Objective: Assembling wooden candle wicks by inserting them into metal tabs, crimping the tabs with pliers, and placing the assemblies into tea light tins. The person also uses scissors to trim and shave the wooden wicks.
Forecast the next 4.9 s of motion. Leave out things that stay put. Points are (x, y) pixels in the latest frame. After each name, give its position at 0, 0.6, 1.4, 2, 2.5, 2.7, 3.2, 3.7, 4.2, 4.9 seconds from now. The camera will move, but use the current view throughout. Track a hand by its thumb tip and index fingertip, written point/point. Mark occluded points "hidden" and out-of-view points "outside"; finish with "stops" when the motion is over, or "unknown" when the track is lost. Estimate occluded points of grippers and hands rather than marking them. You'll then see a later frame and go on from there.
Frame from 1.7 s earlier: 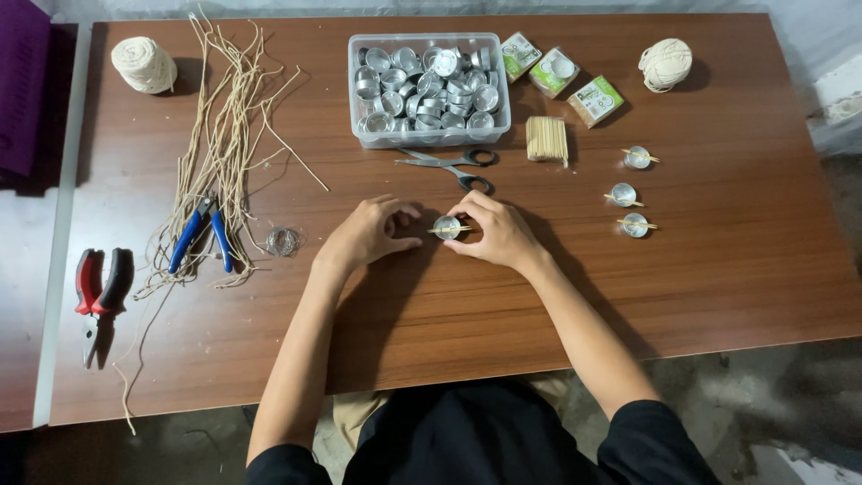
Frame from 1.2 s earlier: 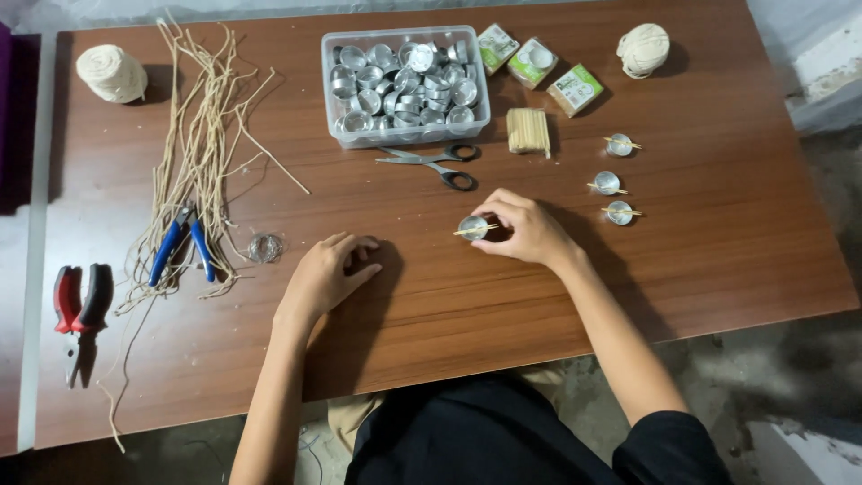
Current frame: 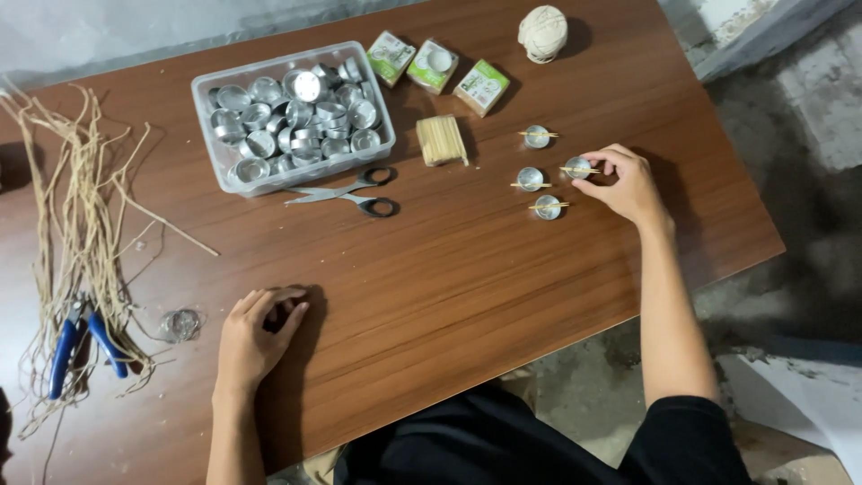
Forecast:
empty metal tea light tin: hidden hidden hidden hidden hidden hidden hidden hidden (357, 102) (380, 257)
left hand: (303, 306)/(302, 293) (304, 306)/(303, 293) (303, 307)/(303, 293) (303, 301)/(294, 294) (290, 293)/(268, 273) stops
right hand: (577, 182)/(582, 162) (579, 184)/(583, 155) (581, 185)/(583, 156) (526, 172)/(528, 140) (375, 222)/(384, 184) (376, 224)/(388, 184) (376, 131)/(351, 93) (378, 127)/(356, 104) (367, 125)/(349, 94) (398, 268)/(353, 236)

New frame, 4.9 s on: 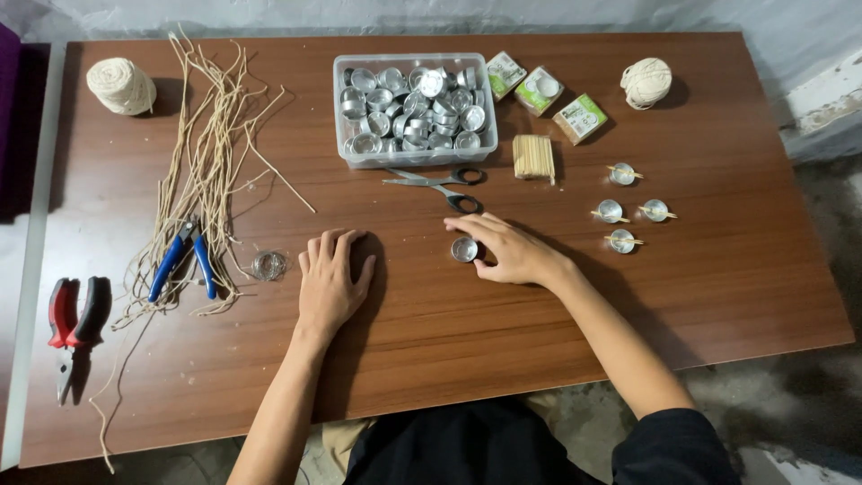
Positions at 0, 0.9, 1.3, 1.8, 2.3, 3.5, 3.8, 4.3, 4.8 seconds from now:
empty metal tea light tin: (465, 249) (452, 248) (446, 247) stops
length of beige wick string: (276, 171) (276, 171) (276, 171) (280, 173) (219, 148) (159, 177) (244, 200) (334, 229) (339, 228)
left hand: (372, 262)/(357, 237) (309, 252)/(304, 241) (287, 203)/(292, 194) (313, 208)/(298, 204) (220, 148)/(231, 132) (160, 180)/(162, 181) (252, 203)/(262, 205) (331, 239)/(333, 234) (338, 230)/(338, 225)
right hand: (477, 264)/(446, 223) (454, 266)/(451, 219) (449, 266)/(449, 217) (450, 267)/(450, 219) (449, 267)/(449, 220) (450, 267)/(447, 223) (448, 272)/(446, 225) (484, 211)/(475, 188) (469, 211)/(462, 181)

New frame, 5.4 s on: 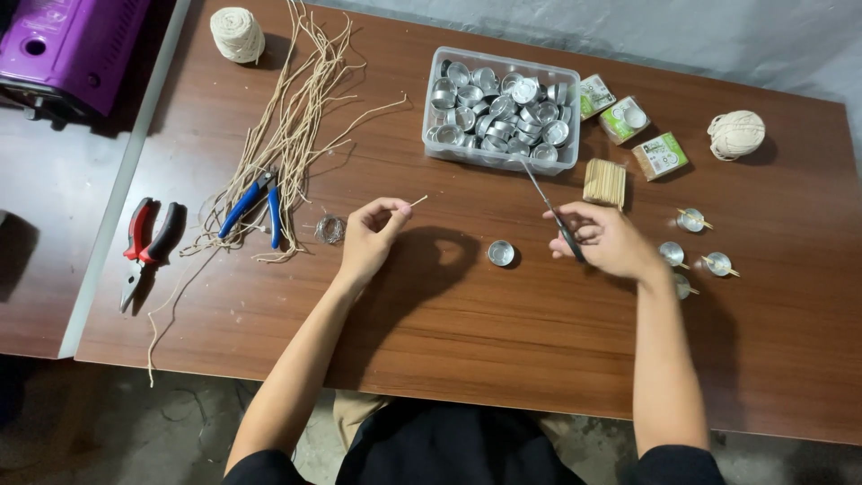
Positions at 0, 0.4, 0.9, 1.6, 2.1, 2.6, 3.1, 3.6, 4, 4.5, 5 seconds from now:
black-handled scissors: (555, 213) (461, 256) (450, 259) (447, 263) (450, 262) (451, 257) (444, 265) stops
length of beige wick string: (409, 206) (414, 209) (416, 218) (414, 231) (400, 232) (393, 226) (377, 227) (377, 234) stops
left hand: (407, 207)/(410, 206) (420, 218)/(429, 215) (419, 224)/(426, 215) (417, 234)/(423, 231) (416, 233)/(408, 214) (420, 231)/(427, 222) (415, 227)/(415, 224) stops
right hand: (551, 252)/(551, 216) (458, 298)/(454, 268) (448, 303)/(442, 271) (448, 306)/(442, 276) (450, 303)/(445, 273) (448, 297)/(442, 275) (440, 306)/(436, 279) (441, 307)/(436, 278) (436, 306)/(433, 278) stops

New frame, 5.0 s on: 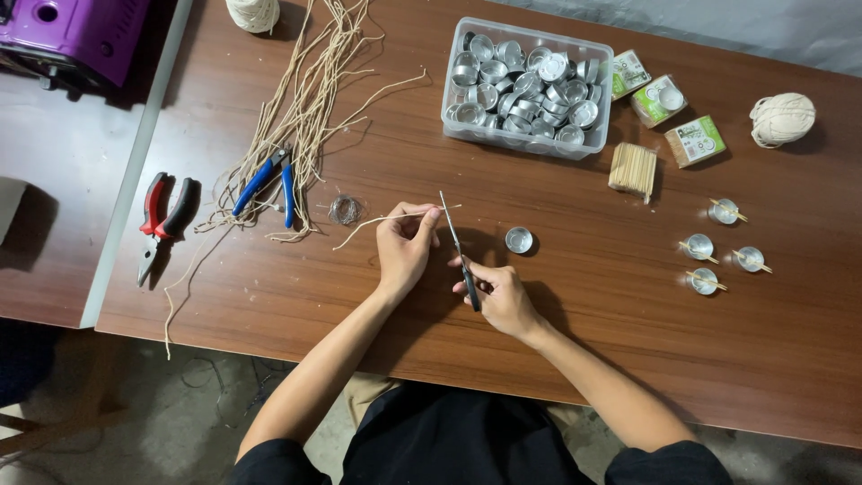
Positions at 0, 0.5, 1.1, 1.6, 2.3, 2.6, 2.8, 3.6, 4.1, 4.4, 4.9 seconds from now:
black-handled scissors: (459, 249) (459, 250) (459, 251) (459, 252) (466, 242) (464, 243) (466, 245) (476, 239) (572, 198) (576, 200) (589, 205)
length of beige wick string: (395, 217) (393, 212) (389, 191) (389, 192) (352, 164) (280, 147) (263, 139) hidden hidden hidden hidden
left hand: (435, 209)/(433, 209) (437, 212)/(435, 210) (436, 209)/(438, 214) (436, 209)/(439, 212) (390, 195)/(387, 199) (304, 167)/(299, 163) (278, 161)/(285, 160) (363, 227)/(350, 197) (367, 227)/(358, 203) (380, 225)/(371, 200) (393, 224)/(382, 190)
right hand: (449, 289)/(449, 260) (448, 288)/(450, 258) (449, 288)/(449, 262) (453, 288)/(449, 260) (466, 280)/(459, 250) (467, 281)/(459, 253) (468, 283)/(460, 254) (485, 271)/(485, 238) (586, 226)/(592, 197) (590, 228)/(595, 209) (602, 234)/(613, 220)

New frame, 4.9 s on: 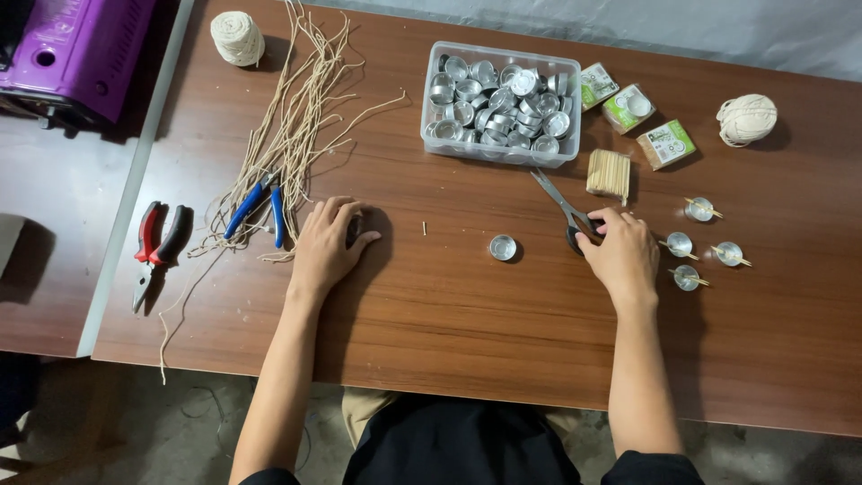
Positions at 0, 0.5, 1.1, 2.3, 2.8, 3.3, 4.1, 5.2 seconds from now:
black-handled scissors: (567, 209) (589, 221) stops
clear packet of wooden sticks: (609, 172) (609, 172) (609, 172) (609, 172) (614, 175) (614, 175) (622, 177) (627, 174)
left hand: (378, 238)/(366, 207) (382, 238)/(367, 204) (430, 237)/(413, 223) (431, 233)/(425, 224) (463, 275)/(454, 271) (576, 203)/(575, 196) (609, 205)/(628, 187) (615, 198)/(634, 176)
right hand: (581, 237)/(591, 222) (586, 250)/(611, 241) (543, 230)/(549, 223) (627, 204)/(634, 206) (631, 210)/(635, 211) (632, 208)/(634, 207) (637, 208)/(641, 206) (641, 197)/(646, 194)

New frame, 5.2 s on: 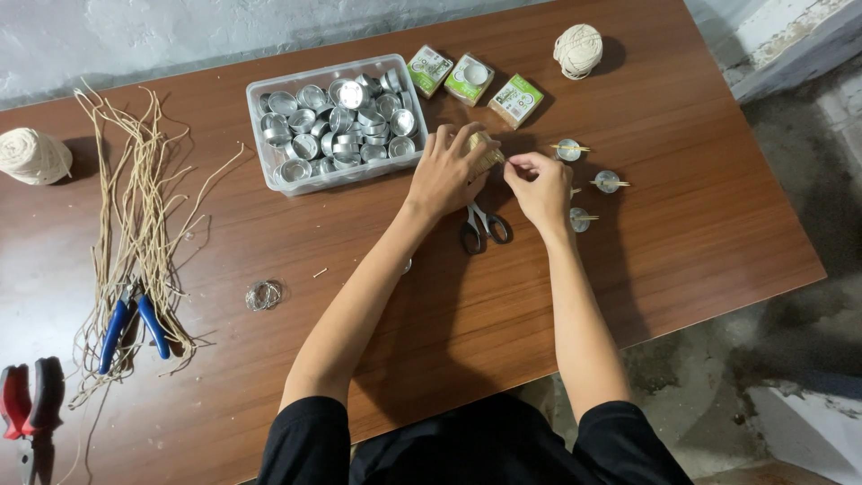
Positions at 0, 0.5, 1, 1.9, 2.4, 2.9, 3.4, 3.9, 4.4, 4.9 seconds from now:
thin wooden sticks: (500, 158) (500, 158) (499, 159) (496, 161) (494, 159) (496, 160) (497, 163) (500, 166) (502, 168) (511, 178)
left hand: (482, 174)/(487, 149) (482, 174)/(487, 145) (483, 178)/(485, 145) (410, 167)/(407, 141) (400, 175)/(394, 151) (398, 171)/(392, 149) (400, 171)/(396, 150) (405, 175)/(400, 155) (397, 174)/(396, 153) (396, 176)/(394, 151)
right hand: (504, 165)/(508, 159) (507, 168)/(512, 164) (510, 170)/(514, 166) (503, 176)/(509, 173) (504, 169)/(506, 169) (510, 174)/(509, 173) (508, 176)/(511, 172) (506, 180)/(507, 180) (517, 184)/(520, 180) (529, 195)/(531, 195)

